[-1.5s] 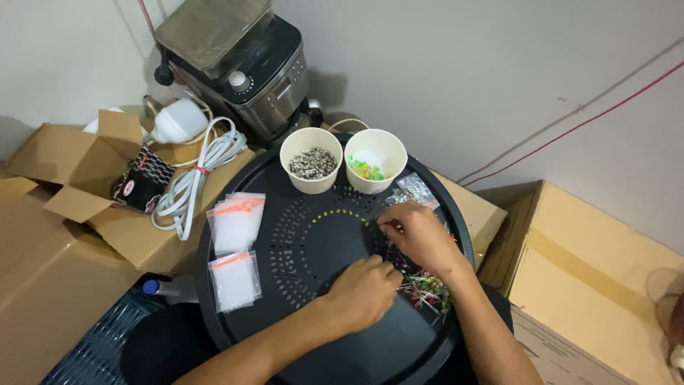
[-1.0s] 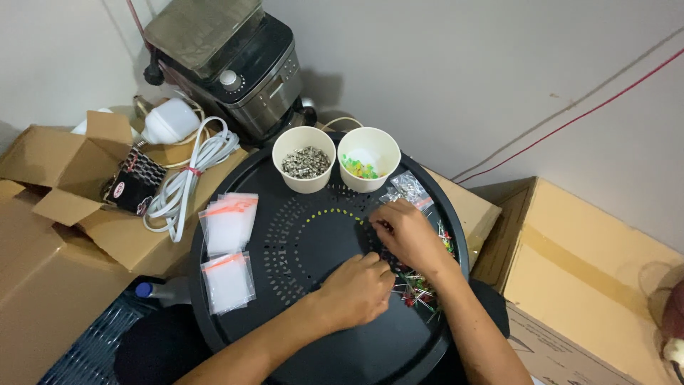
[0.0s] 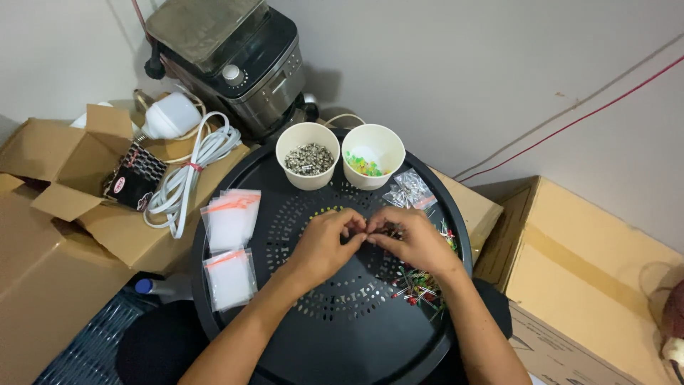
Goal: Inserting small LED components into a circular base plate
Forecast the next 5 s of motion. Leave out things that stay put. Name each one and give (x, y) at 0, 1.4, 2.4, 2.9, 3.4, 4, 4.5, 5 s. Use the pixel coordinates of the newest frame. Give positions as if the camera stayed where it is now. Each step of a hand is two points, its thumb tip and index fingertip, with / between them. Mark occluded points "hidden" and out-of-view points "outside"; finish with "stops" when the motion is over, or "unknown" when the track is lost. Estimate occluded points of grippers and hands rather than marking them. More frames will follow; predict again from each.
left hand: (361, 236)/(364, 229) (354, 233)/(357, 225) (364, 250)/(367, 241) (365, 251)/(367, 242) (368, 253)/(371, 244) (366, 254)/(369, 244) (376, 274)/(384, 269) (392, 296)/(397, 296)
right hand: (370, 241)/(366, 230) (378, 235)/(373, 228) (402, 269)/(402, 264) (396, 273)/(407, 272) (382, 240)/(382, 230) (385, 235)/(380, 232) (389, 238)/(382, 232) (414, 268)/(409, 266)

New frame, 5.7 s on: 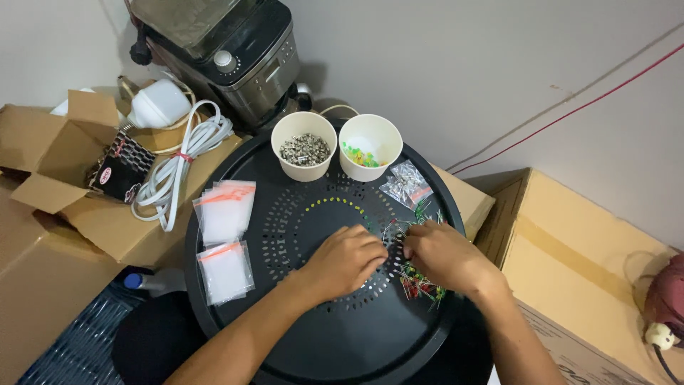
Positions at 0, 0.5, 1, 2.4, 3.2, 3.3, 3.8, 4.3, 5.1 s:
green LED: hidden hidden hidden (391, 229) (372, 232) (372, 233) (377, 231) hidden hidden
left hand: (382, 262)/(384, 259) (393, 279)/(397, 269) (389, 277)/(393, 269) (368, 234)/(366, 231) (364, 239)/(362, 233) (364, 240)/(363, 233) (364, 242)/(364, 235) (364, 243)/(375, 230) (356, 240)/(368, 229)
right hand: (412, 258)/(414, 261) (414, 268)/(412, 261) (414, 266)/(414, 263) (396, 242)/(391, 236) (381, 236)/(375, 231) (381, 238)/(374, 232) (388, 235)/(380, 229) (402, 237)/(394, 232) (418, 255)/(413, 255)

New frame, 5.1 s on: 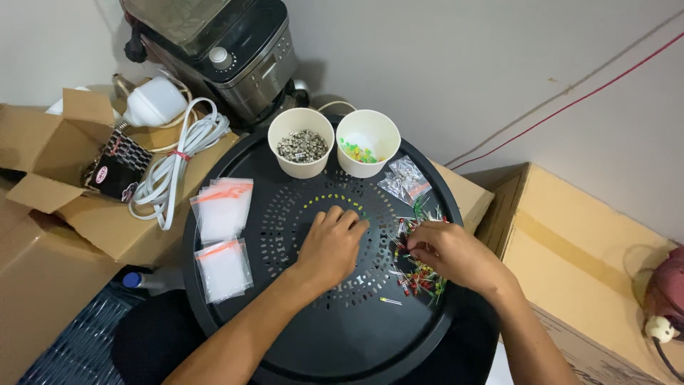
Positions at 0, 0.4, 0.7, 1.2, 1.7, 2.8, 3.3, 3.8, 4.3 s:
green LED: hidden hidden hidden (403, 252) (376, 232) hidden hidden hidden hidden
right hand: (416, 252)/(411, 252) (413, 253)/(411, 253) (414, 258)/(411, 256) (410, 257)/(410, 257) (383, 237)/(374, 233) (401, 225)/(394, 221) (427, 207)/(424, 202) stops

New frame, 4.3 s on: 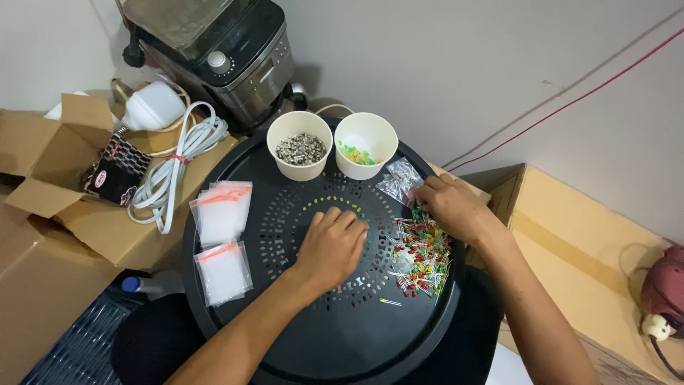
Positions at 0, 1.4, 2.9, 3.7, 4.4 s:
green LED: (413, 199) (369, 243) hidden hidden hidden
green LED: hidden hidden (412, 199) (368, 246) (368, 241)
right hand: (422, 207)/(420, 203) (377, 249)/(371, 247) (424, 202)/(426, 198) (376, 249)/(367, 243) (378, 251)/(372, 245)

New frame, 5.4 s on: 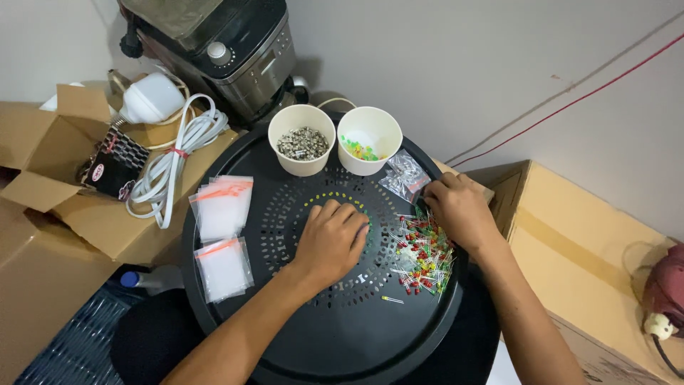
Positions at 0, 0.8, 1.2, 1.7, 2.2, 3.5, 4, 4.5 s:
green LED: (423, 200) (371, 249) (363, 255) hidden hidden hidden hidden hidden
right hand: (428, 199)/(429, 194) (376, 253)/(370, 242) (367, 261)/(362, 257) (407, 225)/(403, 219) (415, 217)/(418, 214) (410, 225)/(406, 224) (421, 213)/(421, 211) (429, 207)/(424, 195)

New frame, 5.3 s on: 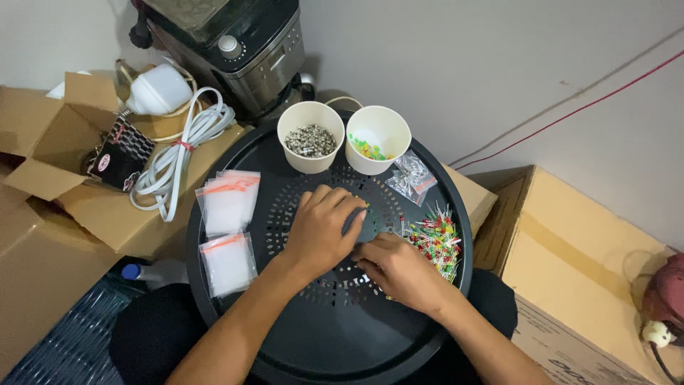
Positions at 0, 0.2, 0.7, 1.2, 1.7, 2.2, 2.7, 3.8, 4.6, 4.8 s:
left hand: (363, 214)/(362, 205) (362, 212)/(361, 205) (362, 211)/(362, 205) (362, 211)/(362, 203) (361, 212)/(362, 202) (362, 212)/(363, 204) (362, 215)/(365, 206) (317, 223)/(327, 197) (303, 206)/(306, 202) (301, 210)/(305, 204)
right hand: (360, 263)/(357, 263) (359, 265)/(358, 264) (354, 269)/(355, 271) (410, 219)/(403, 215) (420, 218)/(424, 221) (402, 219)/(400, 215) (403, 217)/(397, 213) (394, 209)/(395, 206) (405, 200)/(403, 196) (409, 218)/(405, 215)

